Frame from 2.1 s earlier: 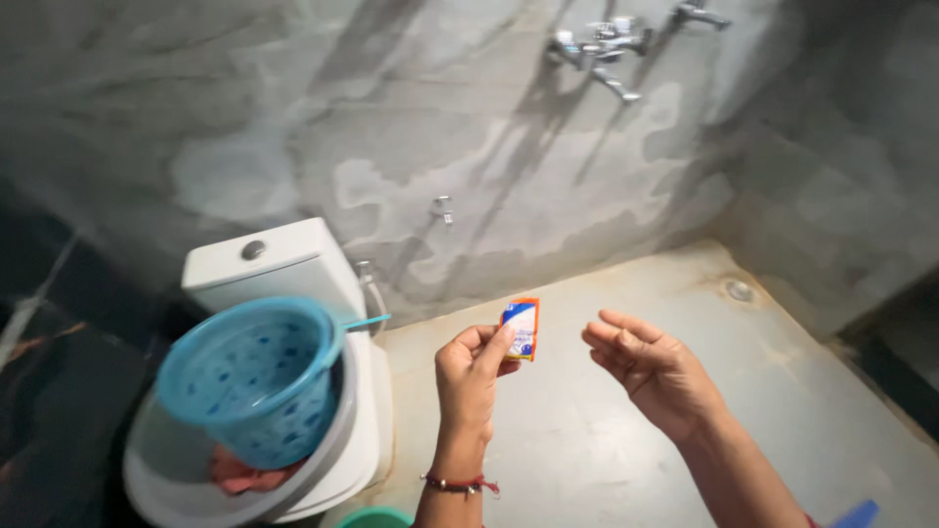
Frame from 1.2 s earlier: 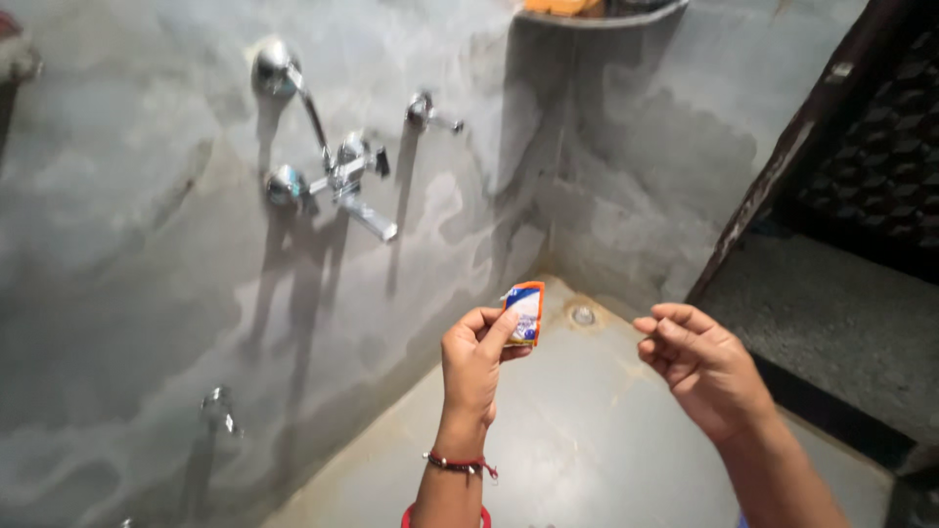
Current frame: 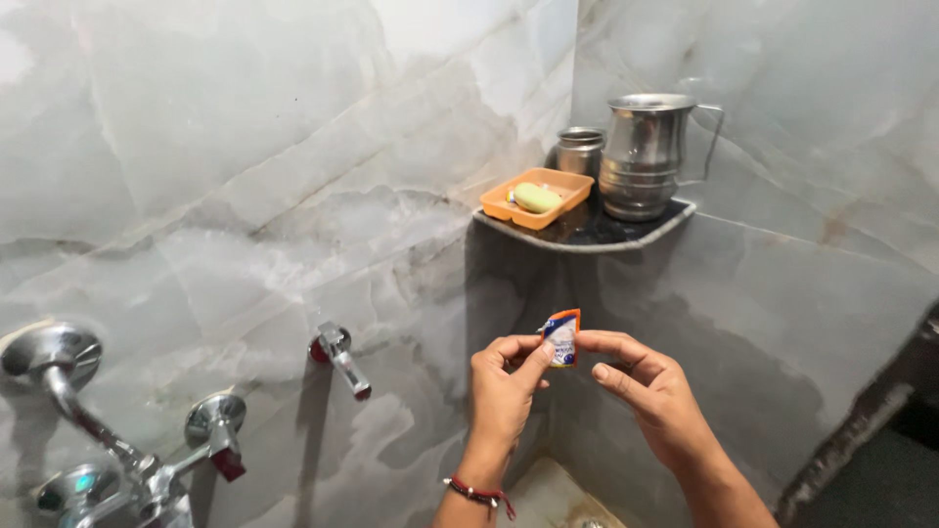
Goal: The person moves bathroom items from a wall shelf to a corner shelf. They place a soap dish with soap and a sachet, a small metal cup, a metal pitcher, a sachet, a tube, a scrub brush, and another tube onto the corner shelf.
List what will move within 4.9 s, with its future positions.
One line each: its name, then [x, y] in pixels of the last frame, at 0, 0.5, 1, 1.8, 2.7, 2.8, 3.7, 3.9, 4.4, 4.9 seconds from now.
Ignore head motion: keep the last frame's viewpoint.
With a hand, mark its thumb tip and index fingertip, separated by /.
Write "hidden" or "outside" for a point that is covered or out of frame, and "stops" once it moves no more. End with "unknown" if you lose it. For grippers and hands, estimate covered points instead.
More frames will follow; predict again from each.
small white, blue and orange sachet: [560, 339] [495, 165] [506, 156] [506, 167] [513, 164] [514, 163] [492, 164] [492, 164] hidden hidden
left hand: [551, 344]/[551, 338] [489, 173]/[487, 172] [503, 160]/[498, 166] [501, 167]/[497, 174] [506, 176]/[512, 177] [501, 175]/[508, 172] [474, 202]/[463, 199] [445, 271]/[429, 268] outside unknown
right hand: [596, 371]/[581, 340] [575, 198]/[570, 192] [573, 191]/[579, 191] [563, 196]/[568, 196] [562, 201]/[566, 201] [562, 200]/[566, 203] [545, 200]/[551, 199] [520, 207]/[517, 203] [287, 523]/outside unknown

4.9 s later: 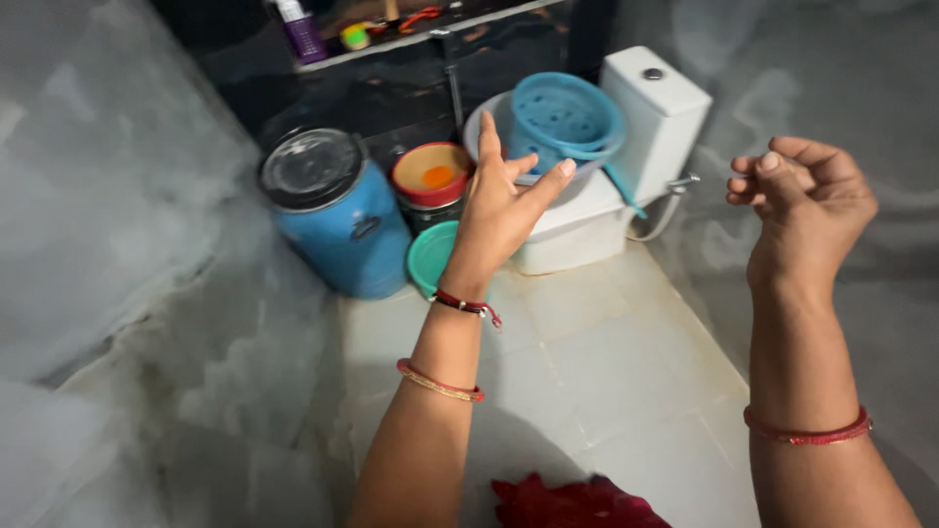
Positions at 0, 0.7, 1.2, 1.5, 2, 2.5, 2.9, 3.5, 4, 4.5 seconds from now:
peach tube with black cap: [392, 10] [392, 10] [392, 10] [392, 10] [392, 10] [392, 10] [392, 10] outside outside outside
left hand: [568, 168]/[479, 117] [386, 60]/[380, 53] [324, 12]/[324, 5] outside outside outside outside outside outside outside
right hand: [769, 149]/[776, 148] [548, 17]/[531, 38] outside outside outside outside outside outside outside outside

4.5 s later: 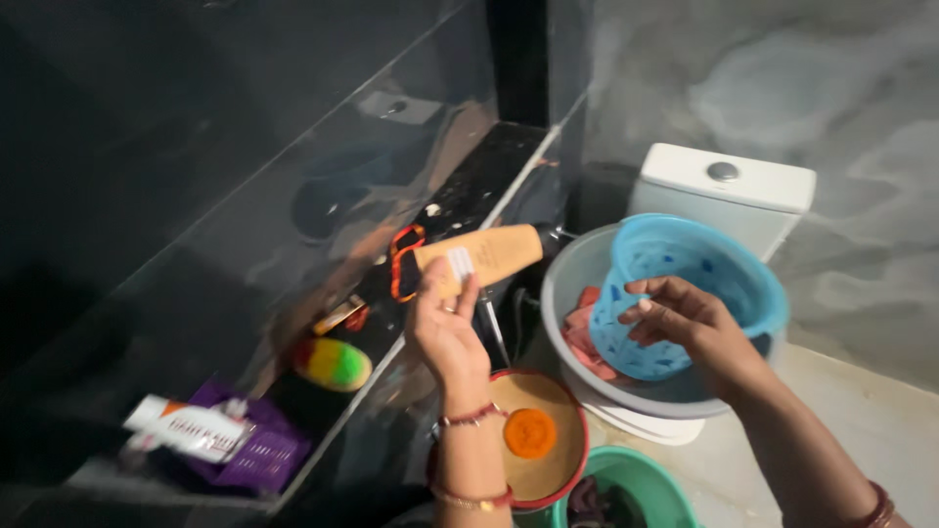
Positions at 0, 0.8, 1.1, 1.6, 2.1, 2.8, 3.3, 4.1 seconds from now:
peach tube with black cap: [484, 255] outside outside outside hidden hidden hidden hidden
left hand: [425, 282]/[438, 261] outside outside unknown
right hand: [644, 306]/[630, 292] outside outside unknown

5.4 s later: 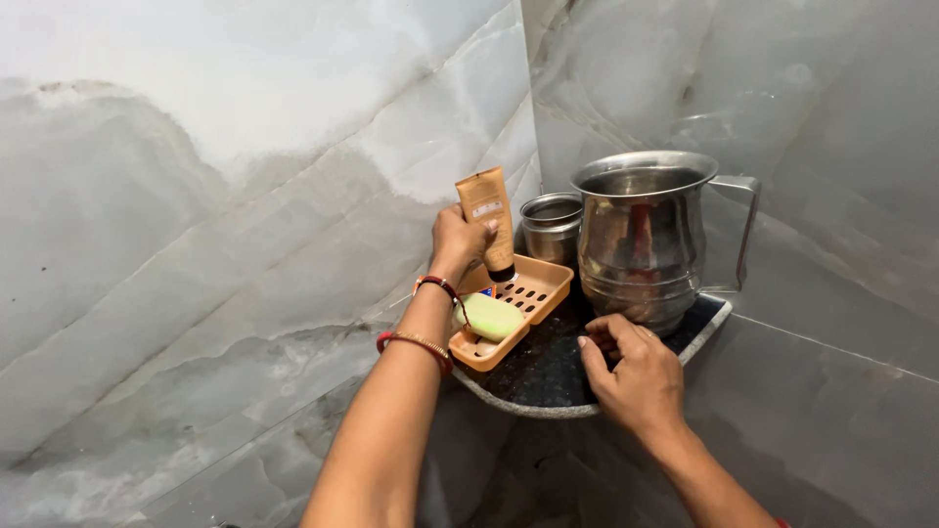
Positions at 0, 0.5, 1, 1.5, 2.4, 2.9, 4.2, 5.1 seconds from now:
left hand: [495, 221]/[486, 217] [498, 240]/[488, 227] [499, 237]/[467, 213] [577, 374]/[566, 364] [561, 458]/[532, 428] outside unknown
right hand: [585, 340]/[594, 332] [580, 339]/[591, 331] [578, 337]/[587, 332] [578, 333]/[584, 333] [589, 334]/[587, 338] [526, 511]/[523, 486] unknown

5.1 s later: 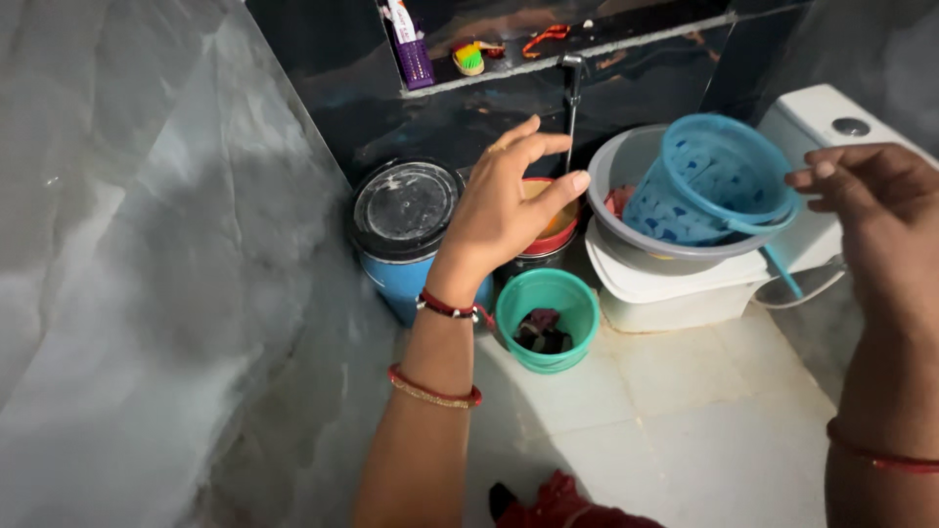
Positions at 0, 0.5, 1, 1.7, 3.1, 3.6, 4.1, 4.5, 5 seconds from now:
wooden scrub brush with green, yellow and red bristles: [468, 57] [468, 57] [468, 57] [468, 57] [481, 50] [533, 57] [681, 106] [821, 218] outside
left hand: [583, 183]/[562, 142] [531, 125]/[524, 91] [552, 70]/[540, 38] [563, 47]/[554, 32] [487, 66]/[489, 50] [508, 36]/[505, 32] [638, 86]/[650, 87] [747, 201]/[782, 204] outside
right hand: [826, 165]/[818, 163] [712, 120]/[708, 123] [727, 39]/[724, 37] outside [585, 51]/[600, 51] [589, 99]/[601, 103] [655, 88]/[705, 65] [690, 146]/[769, 134] outside

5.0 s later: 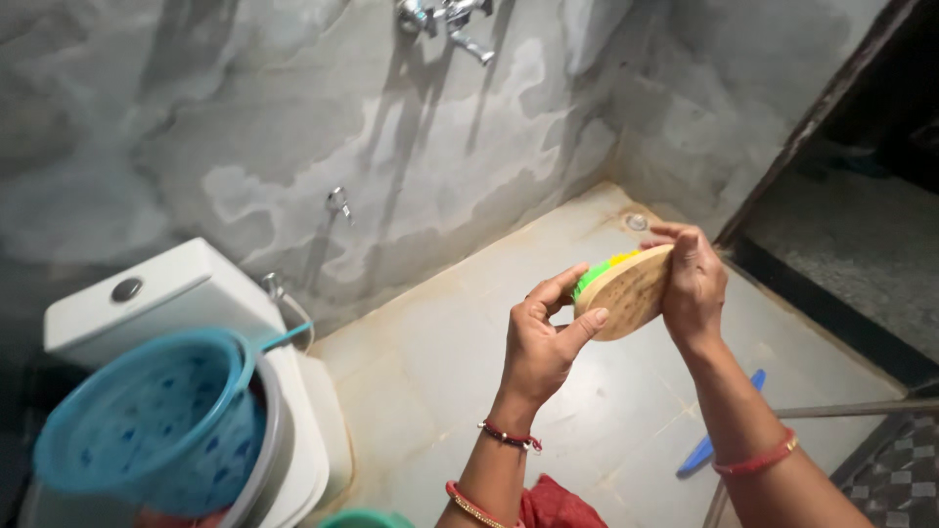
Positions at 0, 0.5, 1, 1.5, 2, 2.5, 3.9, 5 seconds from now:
wooden scrub brush with green, yellow and red bristles: [627, 290] [574, 145] [558, 68] outside outside outside outside outside
left hand: [601, 313]/[584, 266] [526, 148]/[534, 150] [522, 66]/[584, 61] outside outside outside outside outside
right hand: [686, 233]/[655, 230] [598, 152]/[601, 134] [566, 108]/[570, 81] [616, 28]/outside [679, 3]/outside outside outside outside

